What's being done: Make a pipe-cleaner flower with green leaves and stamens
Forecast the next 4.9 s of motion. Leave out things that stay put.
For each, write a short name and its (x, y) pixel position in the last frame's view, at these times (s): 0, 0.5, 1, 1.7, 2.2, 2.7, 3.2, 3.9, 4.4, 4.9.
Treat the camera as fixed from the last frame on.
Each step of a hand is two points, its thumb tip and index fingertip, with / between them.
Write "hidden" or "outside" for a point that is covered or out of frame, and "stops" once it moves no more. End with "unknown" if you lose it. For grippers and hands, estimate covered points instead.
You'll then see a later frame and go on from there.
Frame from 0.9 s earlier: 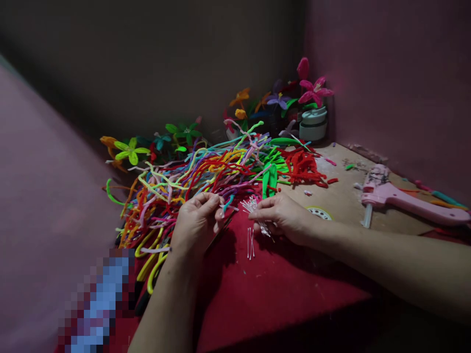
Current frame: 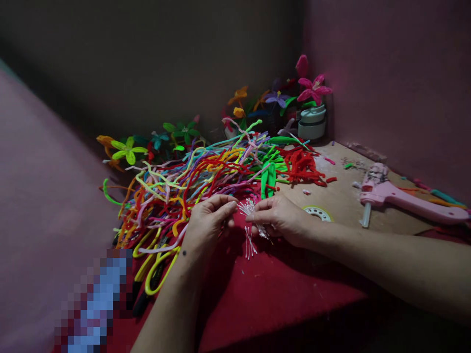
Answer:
large bundle of pale pink stamens: (255, 216) (254, 221) (256, 215) (254, 222) (260, 205) (259, 208) (255, 204) (186, 211) (139, 228) (106, 241)
left hand: (238, 204)/(238, 203) (239, 203)/(236, 208) (231, 210)/(229, 215) (227, 196)/(228, 197) (249, 225)/(246, 238) (251, 226)/(251, 230) (263, 209)/(266, 219) (190, 213)/(187, 221) unknown
right hand: (245, 219)/(256, 225) (243, 223)/(252, 232) (246, 218)/(257, 223) (244, 227)/(254, 234) (251, 205)/(259, 210) (251, 208)/(259, 213) (251, 206)/(249, 207) (260, 201)/(254, 202) (258, 205)/(253, 210) (258, 204)/(253, 210)

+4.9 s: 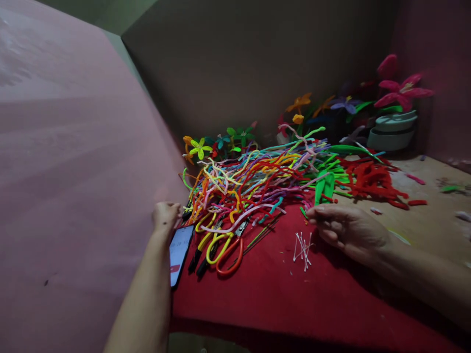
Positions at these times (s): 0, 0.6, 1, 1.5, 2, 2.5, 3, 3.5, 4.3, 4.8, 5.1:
small bunch of pale pink stamens: (302, 250) (306, 243) (309, 239) (301, 214) (304, 211) (302, 218) (300, 219) (298, 228) (286, 210) (293, 214) (294, 216)
left hand: (182, 197)/(183, 198) (312, 253)/(297, 251) (301, 245)/(300, 256) (306, 220)/(301, 226) (309, 214)/(300, 205) (307, 215)/(299, 206) (308, 224)/(301, 218) (293, 218)/(289, 213) (283, 216)/(282, 210) (297, 216)/(296, 216) (298, 219)/(296, 218)
right hand: (315, 209)/(310, 214) (323, 205)/(316, 209) (320, 206)/(314, 209) (307, 220)/(296, 216) (307, 213)/(300, 215) (304, 217)/(300, 227) (303, 220)/(299, 225) (303, 233)/(304, 230) (296, 218)/(301, 224) (295, 224)/(295, 227) (295, 224)/(293, 227)

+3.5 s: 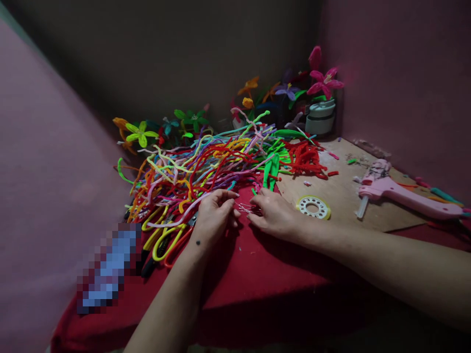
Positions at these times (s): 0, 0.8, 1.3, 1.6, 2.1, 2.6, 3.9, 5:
small bunch of pale pink stamens: (247, 209) (233, 193) (238, 196) (240, 198) (241, 198) (239, 201) stops
left hand: (240, 200)/(238, 197) (230, 200)/(231, 194) (240, 197)/(241, 198) (243, 200)/(242, 200) (242, 202)/(243, 199) (247, 208)/(245, 213) (245, 205)/(245, 208) (242, 196)/(248, 209)
right hand: (250, 213)/(253, 210) (242, 200)/(246, 204) (241, 206)/(242, 208) (243, 206)/(242, 209) (241, 203)/(242, 204) (241, 203)/(241, 204) (245, 204)/(244, 205) (242, 207)/(244, 209)

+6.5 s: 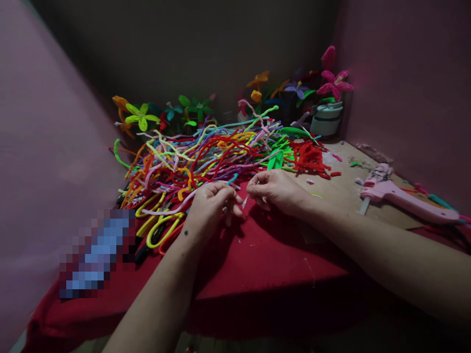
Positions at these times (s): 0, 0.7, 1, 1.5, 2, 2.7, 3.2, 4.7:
small bunch of pale pink stamens: (247, 196) (247, 188) (241, 183) (246, 185) (249, 181) (241, 191) (242, 193) (251, 183)
left hand: (236, 191)/(239, 202) (249, 197)/(250, 209) (245, 189)/(248, 201) (252, 192)/(253, 206) (227, 176)/(244, 185) (228, 175)/(254, 183) (232, 177)/(258, 181) (257, 196)/(261, 187)
right hand: (247, 191)/(251, 195) (251, 179)/(253, 180) (246, 187)/(242, 186) (243, 188)/(240, 193) (247, 176)/(252, 186) (239, 191)/(236, 192) (239, 193)/(236, 196) (244, 186)/(248, 190)

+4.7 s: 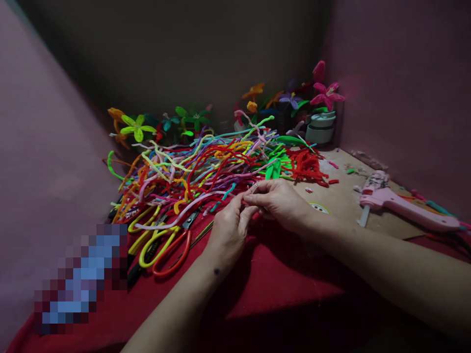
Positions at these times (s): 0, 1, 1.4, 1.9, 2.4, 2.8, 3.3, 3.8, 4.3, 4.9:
small bunch of pale pink stamens: (250, 194) (246, 188) (247, 190) (243, 207) (245, 213) (244, 217) (246, 201) (250, 194) stops
left hand: (257, 208)/(261, 198) (252, 199)/(257, 212) (254, 204)/(255, 220) (239, 195)/(246, 183) (240, 199)/(241, 195) (239, 200)/(241, 195) (235, 197)/(233, 194) (251, 205)/(252, 211) (253, 204)/(256, 208) (256, 206)/(257, 210)
right hand: (244, 197)/(247, 201) (244, 192)/(241, 197) (244, 193)/(244, 200) (239, 211)/(242, 219) (238, 213)/(241, 221) (238, 215)/(240, 222) (243, 200)/(241, 204) (246, 194)/(243, 198) stops

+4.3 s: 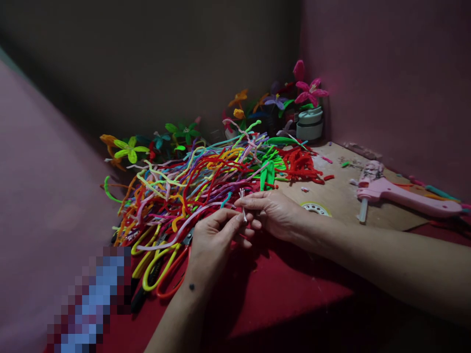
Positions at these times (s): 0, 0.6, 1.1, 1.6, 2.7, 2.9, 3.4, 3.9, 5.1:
small bunch of pale pink stamens: (244, 204) (244, 205) (242, 206) (241, 209) (239, 217) (238, 218) (238, 221) (239, 221) (244, 232)
left hand: (246, 215)/(251, 218) (249, 216)/(252, 220) (243, 211)/(240, 227) (245, 216)/(243, 226) (235, 211)/(235, 205) (234, 213)/(235, 208) (233, 212)/(236, 210) (233, 211)/(236, 209) (238, 216)/(240, 218)
right hand: (238, 202)/(238, 205) (239, 204)/(238, 207) (238, 205)/(240, 209) (238, 205)/(240, 209) (234, 214)/(241, 224) (232, 216)/(242, 228) (232, 217)/(238, 227) (232, 217)/(245, 228) (237, 228)/(239, 234)

